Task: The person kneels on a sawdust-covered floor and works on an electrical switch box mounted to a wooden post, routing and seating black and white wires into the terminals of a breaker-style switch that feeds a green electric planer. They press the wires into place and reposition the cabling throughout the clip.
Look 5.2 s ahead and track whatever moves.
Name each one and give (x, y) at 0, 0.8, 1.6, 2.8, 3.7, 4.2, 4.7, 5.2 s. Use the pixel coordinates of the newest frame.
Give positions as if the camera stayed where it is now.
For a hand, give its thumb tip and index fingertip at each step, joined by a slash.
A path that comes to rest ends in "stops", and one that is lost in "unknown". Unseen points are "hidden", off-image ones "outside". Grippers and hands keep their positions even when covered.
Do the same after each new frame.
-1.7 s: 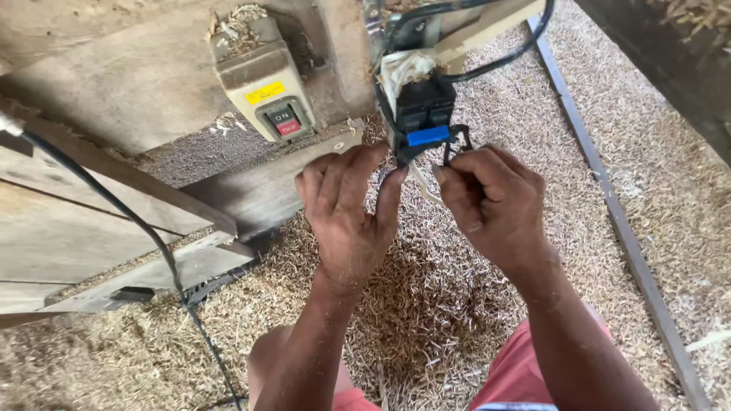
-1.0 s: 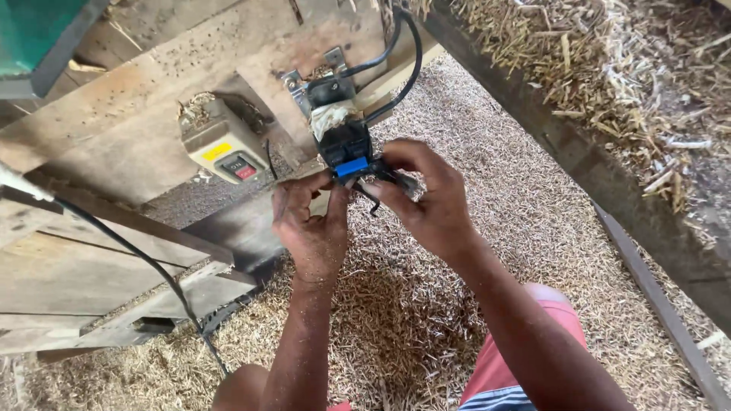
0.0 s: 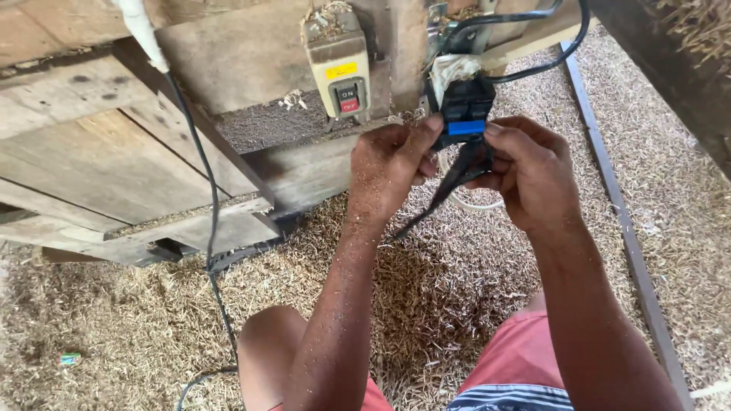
black rubber strip: (455, 177) (452, 185) (465, 198) (506, 182) (473, 140) (495, 136) (499, 139) (508, 136)
pale wooden stick: (525, 48) (525, 48) (525, 48) (525, 48) (525, 48) (525, 48) (529, 84) (549, 176)
left hand: (435, 116)/(431, 146) (424, 119)/(428, 159) (418, 132)/(427, 149) (419, 139)/(419, 141) (434, 142)/(429, 124) (435, 141)/(431, 123) (443, 142)/(434, 114) (445, 143)/(433, 115)
right hand: (495, 129)/(482, 129) (491, 136)/(476, 138) (477, 146)/(473, 141) (503, 137)/(502, 137) (493, 131)/(494, 109) (530, 128)/(529, 110) (527, 98)/(536, 74) (513, 160)/(545, 129)

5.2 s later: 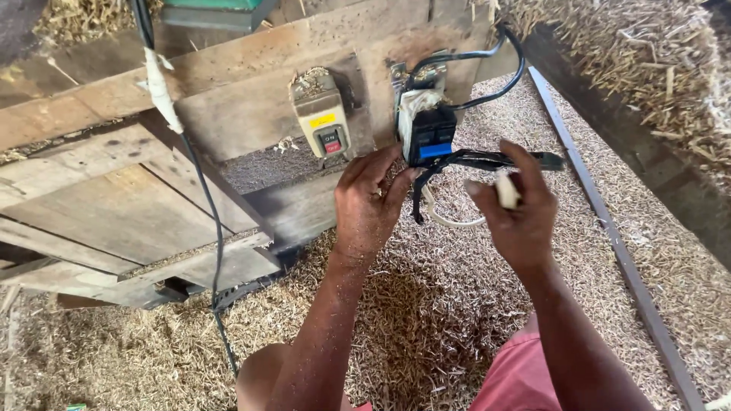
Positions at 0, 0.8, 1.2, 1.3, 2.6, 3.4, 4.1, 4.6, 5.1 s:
black rubber strip: (466, 159) (460, 153) (479, 111) (484, 112) (482, 111) (480, 104) (435, 139) (390, 140) (407, 133)
pale wooden stick: (506, 190) (518, 146) (530, 109) (534, 111) (580, 82) (555, 78) (522, 156) (322, 87) (367, 76)
left hand: (414, 170)/(400, 147) (402, 158)/(401, 158) (405, 140)/(402, 143) (402, 138)/(399, 143) (409, 138)/(411, 132) (403, 129)/(404, 119) (386, 178)/(382, 163) (365, 176)/(355, 151) (373, 174)/(363, 149)
right hand: (477, 179)/(499, 150) (468, 152)/(467, 156) (465, 134)/(465, 140) (464, 135)/(463, 139) (504, 92)/(510, 82) (499, 92)/(514, 77) (546, 147)/(550, 154) (410, 98)/(414, 77) (430, 80)/(435, 78)

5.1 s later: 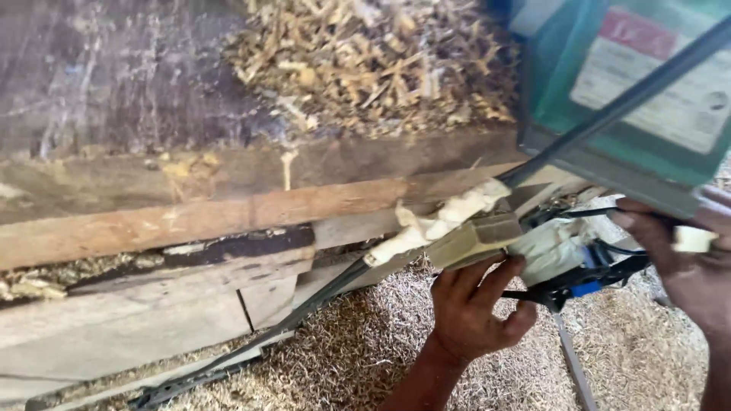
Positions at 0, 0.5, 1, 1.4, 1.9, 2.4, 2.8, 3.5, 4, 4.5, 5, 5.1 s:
black rubber strip: (611, 274) (603, 290) (605, 291) (628, 298) (619, 303) (558, 323) (556, 320) (556, 323) (553, 326) (554, 329) (546, 335) (546, 332)
pale wooden stick: (692, 240) (629, 252) (640, 251) outside outside outside (716, 283) (655, 354) (643, 356) (620, 363) (609, 356) (614, 351)
left hand: (525, 296)/(519, 260) (527, 286)/(536, 259) (529, 289)/(544, 259) (536, 304)/(544, 265) (540, 298)/(555, 265) (547, 302)/(554, 271) (551, 300)/(555, 269) (548, 300)/(550, 269) (550, 303)/(556, 271) (555, 306)/(555, 275) (547, 307)/(550, 273) (545, 313)/(550, 275)
right hand: (619, 206)/(623, 204) (639, 242)/(613, 207) (647, 231)/(644, 207) (676, 287)/(671, 296) (644, 268)/(646, 288) (636, 267)/(645, 290) (632, 263)/(634, 283) (612, 319)/(633, 289) (591, 316)/(625, 285) (592, 312)/(634, 281) (588, 315)/(631, 286) (591, 318)/(631, 287)

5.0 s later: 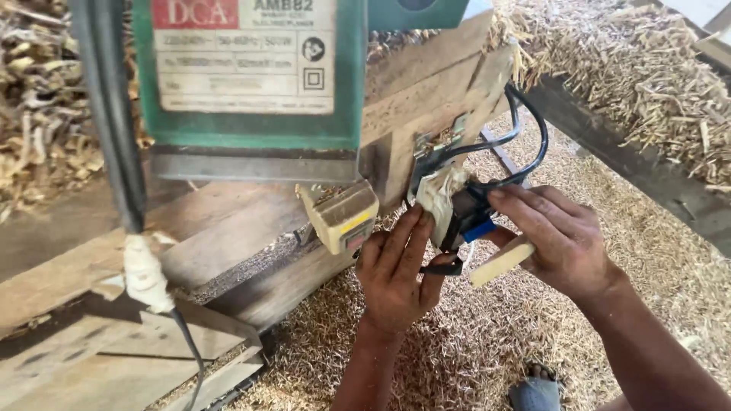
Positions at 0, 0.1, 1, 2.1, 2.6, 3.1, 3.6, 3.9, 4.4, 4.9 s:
black rubber strip: (445, 268) (444, 266) (476, 261) (433, 222) (432, 235) (444, 275) (478, 281) (442, 246) (441, 254) (436, 267)
pale wooden stick: (503, 263) (505, 256) (516, 245) (525, 253) (520, 232) (515, 234) (562, 220) (571, 205) (556, 227) (511, 240)
left hand: (441, 242)/(426, 213) (442, 248)/(427, 214) (489, 304)/(473, 308) (430, 238)/(443, 201) (437, 263)/(451, 230) (404, 345)/(393, 346) outside (445, 321)/(435, 308) (415, 226)/(415, 214) (413, 221)/(414, 212)
right hand: (480, 232)/(494, 192) (482, 234)/(494, 193) (486, 229)/(503, 186) (487, 232)/(506, 189) (491, 249)/(482, 231) (492, 240)/(489, 228) (524, 233)/(520, 222) (529, 233)/(526, 224) (501, 238)/(509, 217) (457, 265)/(496, 217)

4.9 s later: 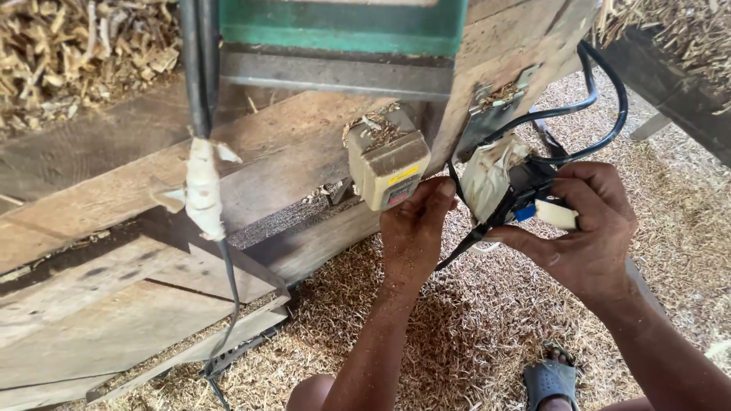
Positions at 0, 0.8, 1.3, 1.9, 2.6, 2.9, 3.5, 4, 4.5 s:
black rubber strip: (471, 237) (478, 235) (493, 236) (501, 222) (508, 219) (507, 218) (518, 208) (512, 199) (530, 204)
pale wooden stick: (556, 215) (559, 196) (562, 195) (570, 222) (573, 194) (562, 179) (570, 182) (569, 175) (594, 202)
left hand: (450, 189)/(450, 181) (466, 204)/(468, 206) (486, 222)/(487, 212) (487, 207)/(486, 209) (484, 213)/(484, 217) (477, 213)/(474, 217) (491, 205)/(469, 197) (505, 195)/(490, 185) (510, 188)/(500, 178)
right hand: (493, 237)/(542, 190) (497, 205)/(521, 183) (503, 197)/(526, 189) (530, 224)/(526, 214) (525, 220)/(517, 216) (525, 202)/(509, 204) (527, 218)/(522, 214) (526, 215)/(514, 215) (555, 219)/(549, 223)

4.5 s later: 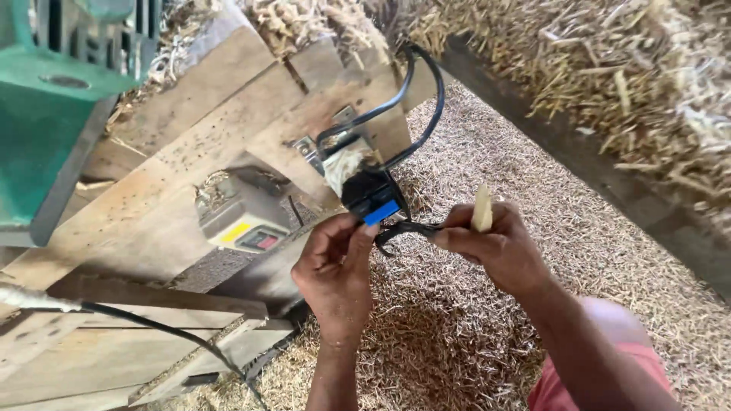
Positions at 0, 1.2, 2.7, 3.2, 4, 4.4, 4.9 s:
black rubber strip: (405, 228) (439, 237) (458, 275) (453, 251) (424, 275) (429, 274) (420, 270)
pale wooden stick: (482, 210) (513, 248) (490, 263) (488, 223) (460, 204) (485, 218) (480, 233)
left hand: (369, 224)/(359, 217) (398, 246)/(398, 246) (441, 282)/(441, 273) (439, 274)/(438, 267) (381, 322)/(382, 312) (411, 319)/(415, 310) (439, 290)/(423, 277)
right hand: (445, 233)/(443, 238) (473, 260)/(461, 250) (476, 288)/(475, 279) (467, 250)/(457, 238) (444, 235)/(445, 238) (460, 244)/(459, 240) (458, 250)/(455, 243)

